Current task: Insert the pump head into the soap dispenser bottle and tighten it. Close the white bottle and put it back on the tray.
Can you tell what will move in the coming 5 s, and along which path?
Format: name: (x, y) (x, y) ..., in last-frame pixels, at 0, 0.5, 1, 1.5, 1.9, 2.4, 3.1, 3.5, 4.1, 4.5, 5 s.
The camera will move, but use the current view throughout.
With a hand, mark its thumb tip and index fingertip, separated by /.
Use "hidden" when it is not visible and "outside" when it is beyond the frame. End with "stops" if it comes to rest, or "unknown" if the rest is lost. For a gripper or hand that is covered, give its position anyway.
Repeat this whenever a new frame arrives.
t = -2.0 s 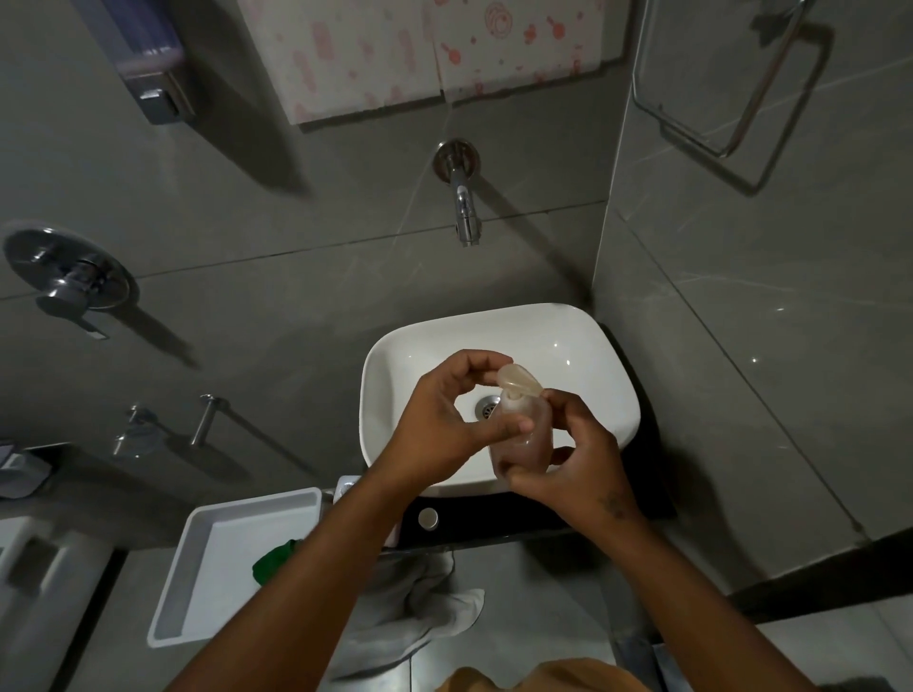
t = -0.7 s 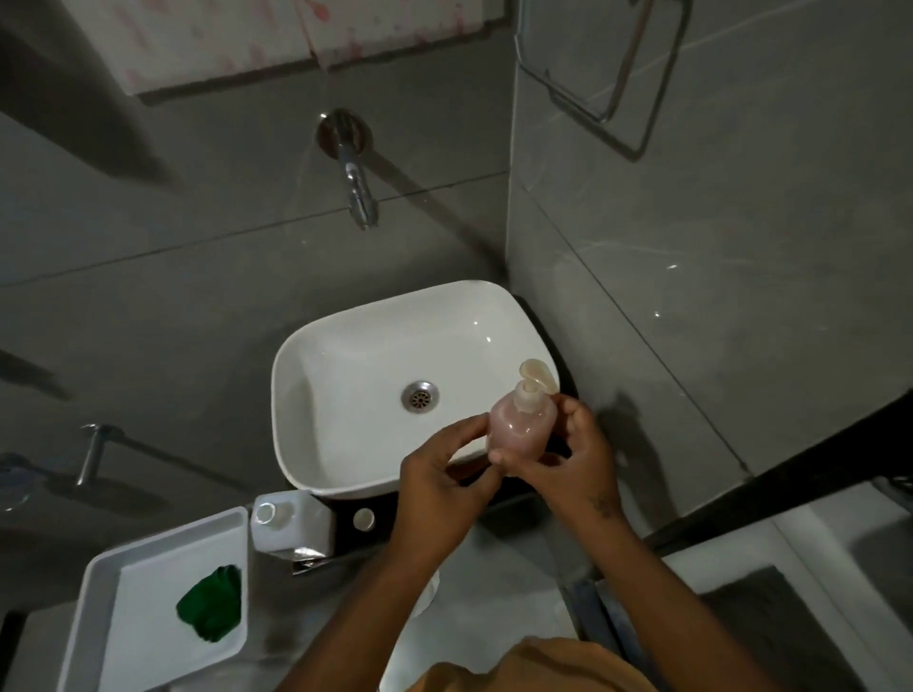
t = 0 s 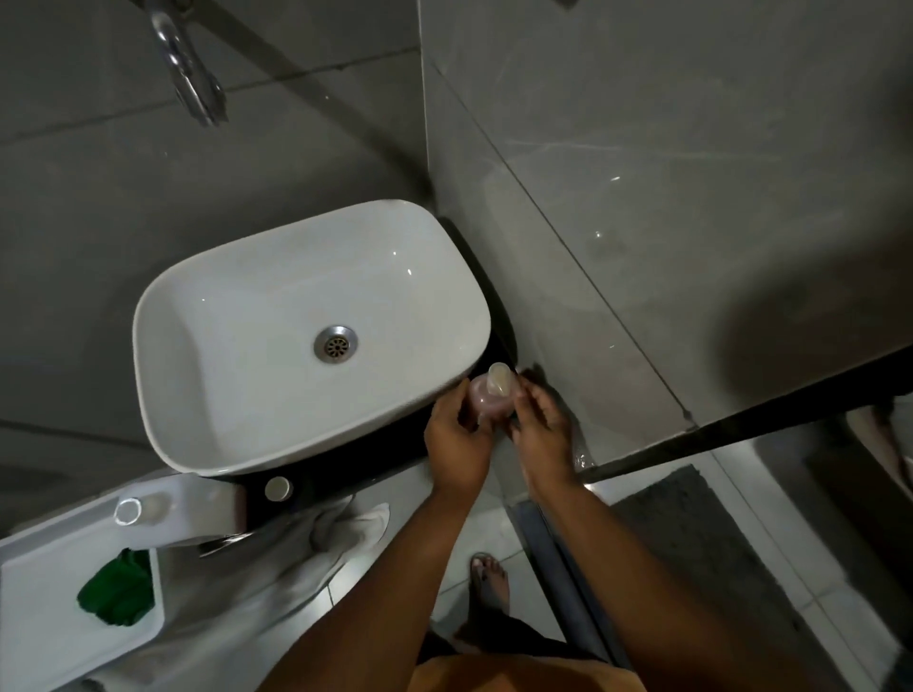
white plastic bottle: (178, 511) (178, 511) (178, 511) (178, 511) (154, 520) (172, 522) (280, 418) (266, 408) (255, 410) (257, 413) (273, 413)
small white bottle cap: (278, 489) (278, 489) (278, 489) (274, 491) (266, 496) (233, 446) (256, 378) (212, 378) (215, 366) (217, 366) (226, 373)
left hand: (487, 416)/(475, 380) (493, 407)/(477, 377) (434, 466)/(411, 443) (228, 549)/(176, 550) (213, 529)/(156, 523) (221, 549)/(155, 496) (307, 463)/(262, 395) (301, 447)/(247, 388) (293, 448)/(234, 387) (296, 447)/(235, 384) (311, 449)/(250, 387)
right hand: (510, 390)/(510, 376) (511, 381)/(509, 371) (502, 430)/(496, 430) (271, 507)/(291, 480) (262, 511)/(274, 497) (263, 459)/(259, 445) (282, 382)/(268, 372) (148, 356)/(297, 323) (233, 382)/(198, 327) (236, 397)/(222, 337) (221, 397)/(286, 317)

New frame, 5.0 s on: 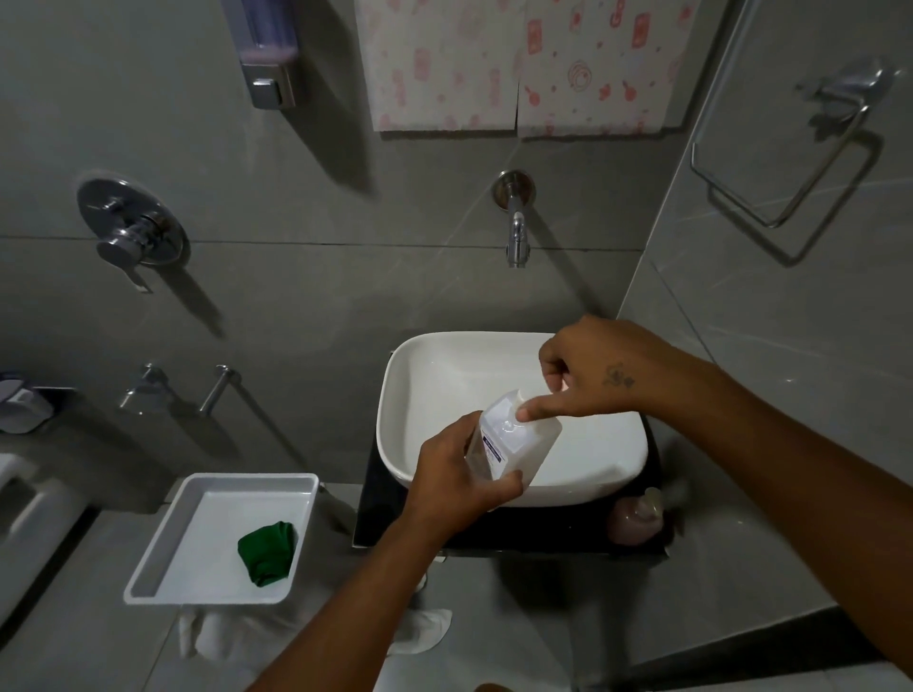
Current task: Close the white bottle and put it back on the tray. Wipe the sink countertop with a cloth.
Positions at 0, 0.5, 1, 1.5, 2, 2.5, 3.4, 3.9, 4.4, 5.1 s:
white plastic bottle: (514, 441) (514, 436) (505, 429) (433, 439) (214, 520) (176, 538) stops
small white bottle cap: (531, 399) (531, 395) (520, 389) (434, 400) (189, 491) (148, 520) stops
green cloth: (267, 552) (267, 552) (267, 552) (267, 552) (267, 552) (267, 552) (262, 542) (272, 545) (522, 542) (527, 544)
left hand: (525, 476)/(501, 420) (526, 471)/(498, 413) (519, 462)/(489, 409) (442, 468)/(416, 433) (197, 548)/(186, 516) (157, 557)/(151, 536) (220, 594)/(208, 578) (227, 546)/(212, 522) (417, 437)/(404, 412) (410, 429)/(413, 397)
right hand: (522, 412)/(554, 384) (523, 410)/(542, 386) (510, 398)/(505, 380) (464, 415)/(446, 424) (224, 493)/(215, 496) (185, 519)/(186, 519) (252, 575)/(256, 530) (277, 569)/(263, 529) (517, 566)/(528, 529) (526, 570)/(524, 528)

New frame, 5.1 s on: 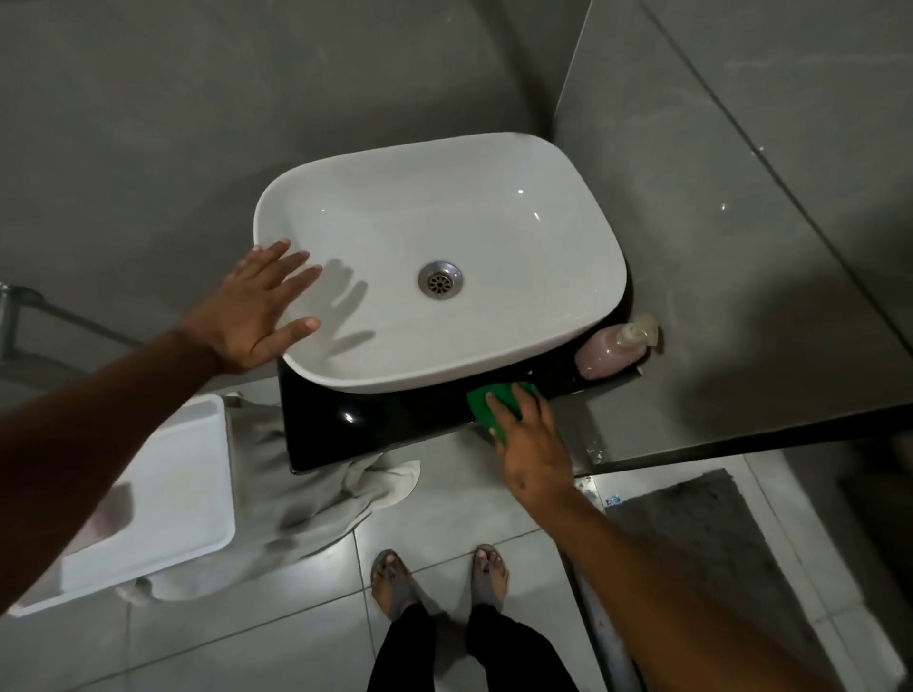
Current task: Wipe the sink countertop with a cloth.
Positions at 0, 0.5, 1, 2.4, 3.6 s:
green cloth: (498, 405) (486, 400) (353, 413) (447, 410) (162, 476)
left hand: (318, 317)/(310, 268) (307, 321)/(312, 270) (292, 324)/(299, 270) (316, 336)/(319, 299) (115, 540)/(86, 528)
right hand: (503, 432)/(492, 390) (483, 419)/(483, 386) (345, 437)/(348, 400) (442, 436)/(441, 404) (173, 493)/(150, 470)

